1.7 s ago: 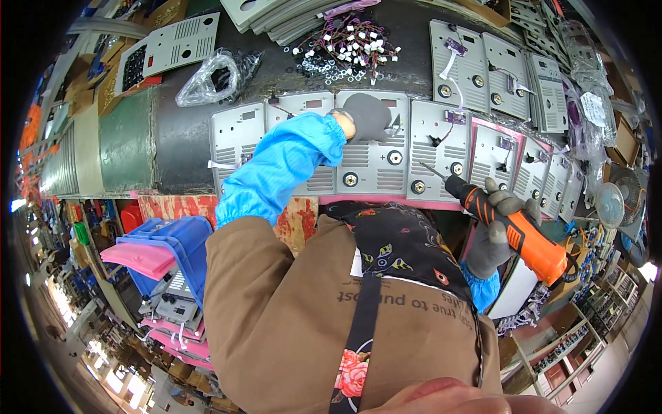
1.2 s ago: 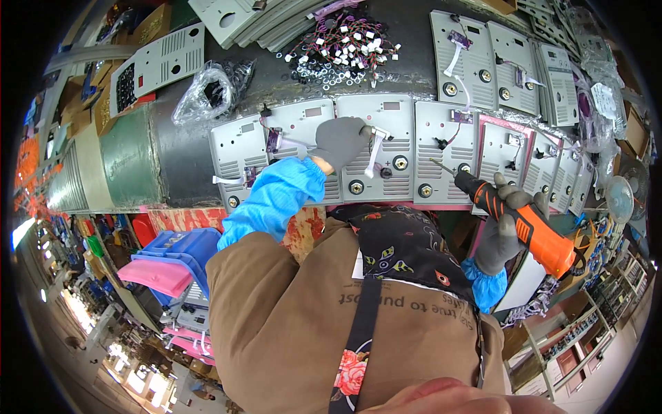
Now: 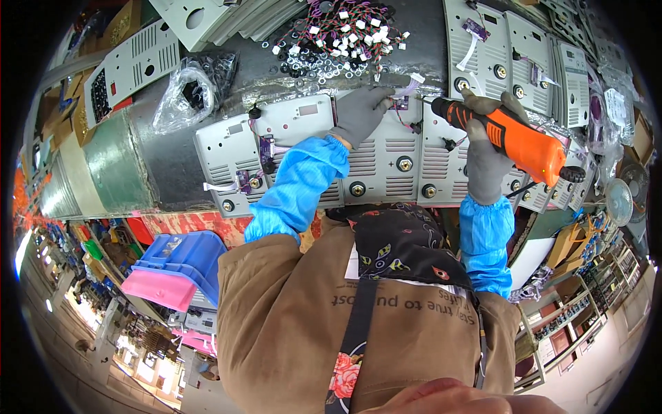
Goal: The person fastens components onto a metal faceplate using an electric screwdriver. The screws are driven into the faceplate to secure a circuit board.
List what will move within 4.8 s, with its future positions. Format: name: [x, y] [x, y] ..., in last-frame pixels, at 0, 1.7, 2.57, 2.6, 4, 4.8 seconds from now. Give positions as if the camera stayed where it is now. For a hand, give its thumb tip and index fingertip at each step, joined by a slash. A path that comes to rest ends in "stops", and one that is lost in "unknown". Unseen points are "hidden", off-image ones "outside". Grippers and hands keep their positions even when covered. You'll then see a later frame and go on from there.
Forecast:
orange and black electric screwdriver: [504, 135] [506, 173] [481, 212] [482, 211] [477, 193] [495, 160]
left hand: [389, 101]/[392, 92] [372, 103]/[371, 84] [369, 127]/[388, 127] [370, 126]/[388, 126] [367, 109]/[382, 124] [387, 111]/[383, 91]
right hand: [471, 121]/[505, 97] [466, 152]/[514, 123] [446, 207]/[505, 165] [445, 207]/[504, 164] [438, 186]/[491, 149] [461, 149]/[509, 119]

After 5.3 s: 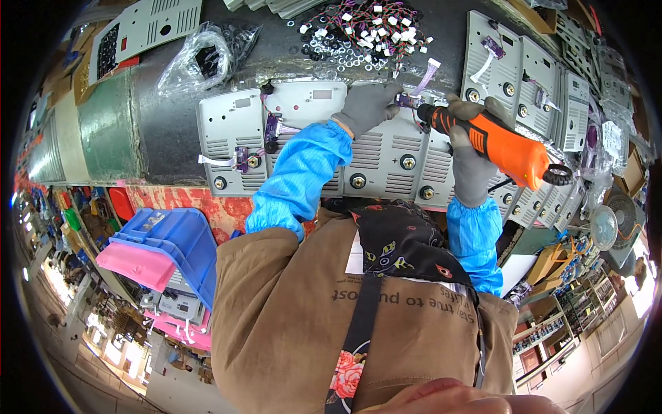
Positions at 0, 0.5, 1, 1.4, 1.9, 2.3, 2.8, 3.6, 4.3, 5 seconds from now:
orange and black electric screwdriver: [489, 139] [479, 130] [462, 106] [482, 201] [442, 250] [436, 244] [431, 245] [424, 252] [436, 261] [435, 269]
left hand: [398, 109]/[398, 92] [396, 109]/[399, 92] [375, 143]/[385, 142] [345, 140]/[360, 139] [330, 137]/[353, 145] [331, 148]/[351, 153] [321, 130]/[342, 149] [327, 136]/[350, 144] [334, 136]/[350, 140] [329, 143]/[347, 153]
right hand: [452, 129]/[484, 101] [436, 118]/[464, 93] [419, 105]/[437, 79] [447, 188]/[492, 146] [407, 249]/[457, 212] [405, 247]/[450, 204] [398, 252]/[462, 209] [387, 252]/[440, 223] [404, 257]/[459, 240] [405, 276]/[466, 252]

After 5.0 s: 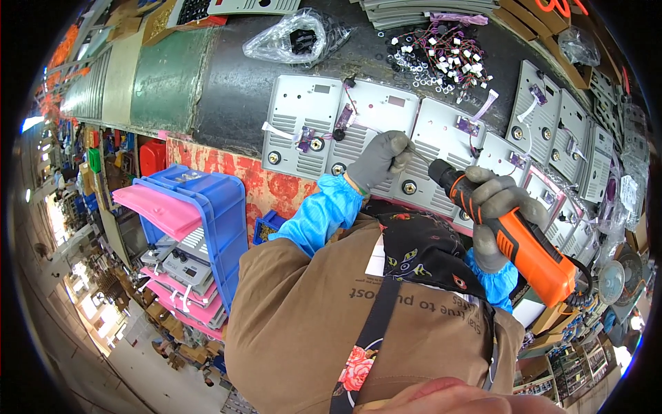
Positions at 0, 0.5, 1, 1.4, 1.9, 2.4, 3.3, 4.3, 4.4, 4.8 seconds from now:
orange and black electric screwdriver: [507, 226] [521, 226] [523, 228] [520, 223] [518, 174] [490, 112] [467, 95] [477, 139] [470, 142] [459, 140]
purple circuit board with ribbon cable: [344, 116] [351, 118] [380, 123] [379, 128] [401, 117] [400, 104] [402, 105] [396, 102] stops
left hand: [401, 139]/[411, 154] [352, 108]/[359, 100] [369, 122]/[357, 126] [369, 120]/[379, 107] [390, 119]/[392, 113] [389, 100]/[390, 95] [390, 100]/[390, 95] [367, 107]/[381, 107] [372, 113]/[387, 117] [371, 118]/[390, 120]
right hand: [476, 239]/[534, 204] [488, 244]/[549, 198] [498, 236]/[550, 198] [495, 230]/[547, 192] [490, 170]/[537, 137] [455, 108]/[479, 77] [429, 94]/[439, 69] [444, 148]/[483, 94] [440, 155]/[478, 98] [431, 156]/[465, 97]

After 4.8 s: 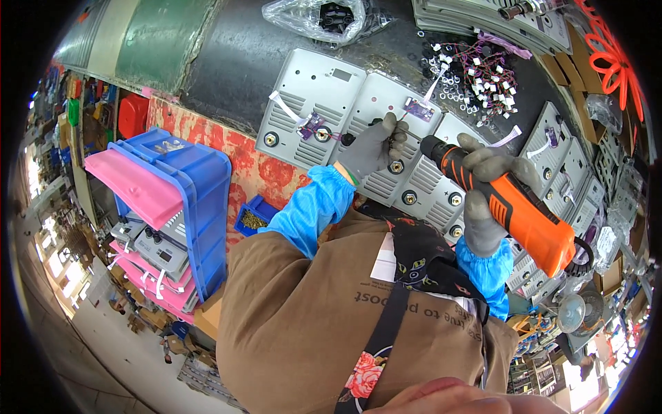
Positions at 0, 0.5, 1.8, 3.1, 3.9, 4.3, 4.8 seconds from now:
orange and black electric screwdriver: [503, 201] [502, 203] [482, 130] [498, 169] [467, 256] [461, 262] [431, 256]
left hand: [388, 120]/[406, 126] [391, 116]/[405, 131] [408, 112]/[409, 93] [386, 150]/[400, 149] [368, 149]/[384, 152] [367, 154]/[379, 159] [346, 147]/[366, 150]
right hand: [470, 206]/[522, 161] [467, 206]/[525, 166] [448, 125]/[478, 93] [454, 158]/[494, 117] [439, 263]/[492, 217] [435, 271]/[494, 228] [407, 264]/[461, 227]

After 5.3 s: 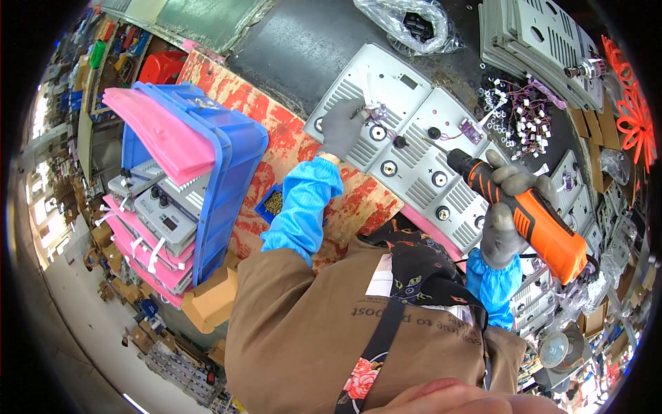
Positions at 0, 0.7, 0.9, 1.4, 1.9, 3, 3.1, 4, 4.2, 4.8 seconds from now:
orange and black electric screwdriver: [522, 211] [513, 106] [505, 99] [498, 91] [486, 76] [500, 148] [500, 148] [490, 85] [480, 73] [468, 70]
purple circuit board with ribbon cable: [374, 114] [413, 88] [414, 88] [415, 88] [417, 87] [407, 81] stops
left hand: [370, 112]/[366, 102] [403, 83]/[407, 75] [404, 83]/[408, 76] [407, 84]/[410, 76] [408, 83]/[410, 75] [393, 99]/[411, 121] [392, 98]/[411, 120] [399, 88]/[391, 75] [401, 88]/[392, 79] [401, 87]/[392, 81]
right hand: [500, 214]/[551, 176] [482, 98]/[509, 68] [473, 93]/[497, 61] [460, 85]/[483, 57] [448, 78]/[460, 49] [468, 156]/[509, 105] [468, 155]/[509, 105] [451, 83]/[481, 45] [442, 74]/[466, 37] [431, 71]/[451, 39]

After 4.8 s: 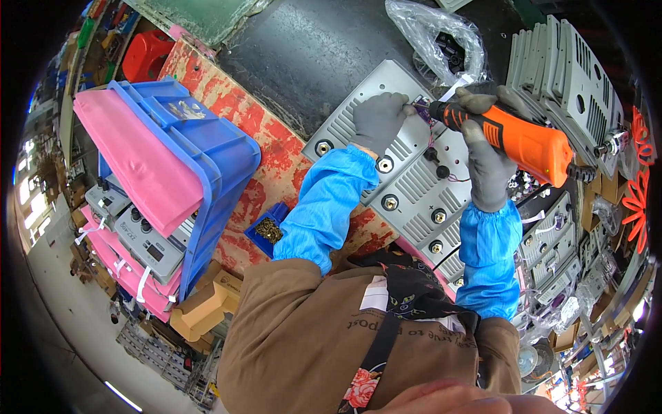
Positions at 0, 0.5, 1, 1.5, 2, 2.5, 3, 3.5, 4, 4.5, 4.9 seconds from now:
orange and black electric screwdriver: [507, 136] [493, 103] [516, 138] [510, 372] [514, 389] [525, 388] [536, 383] [544, 373] [559, 367] [582, 337] [591, 320]
purple circuit board with ribbon cable: hidden hidden hidden hidden [552, 263] [552, 263] [552, 263] [552, 263] [552, 263] [540, 263] [536, 265]
left hand: [414, 110]/[405, 101] [413, 109]/[403, 102] [399, 100]/[398, 91] [476, 225]/[480, 223] [518, 286]/[510, 289] [534, 314]/[523, 316] [544, 313]/[536, 315] [550, 309]/[539, 311] [559, 255]/[560, 255] [543, 250]/[541, 256] [538, 254]/[535, 257]
right hand: [467, 125]/[498, 92] [446, 102]/[464, 69] [467, 128]/[500, 89] [494, 353]/[517, 368] [509, 380]/[520, 389] [519, 383]/[530, 390] [530, 381]/[537, 387] [535, 375]/[546, 380] [550, 372]/[561, 373] [576, 338]/[591, 337] [585, 320]/[598, 319]

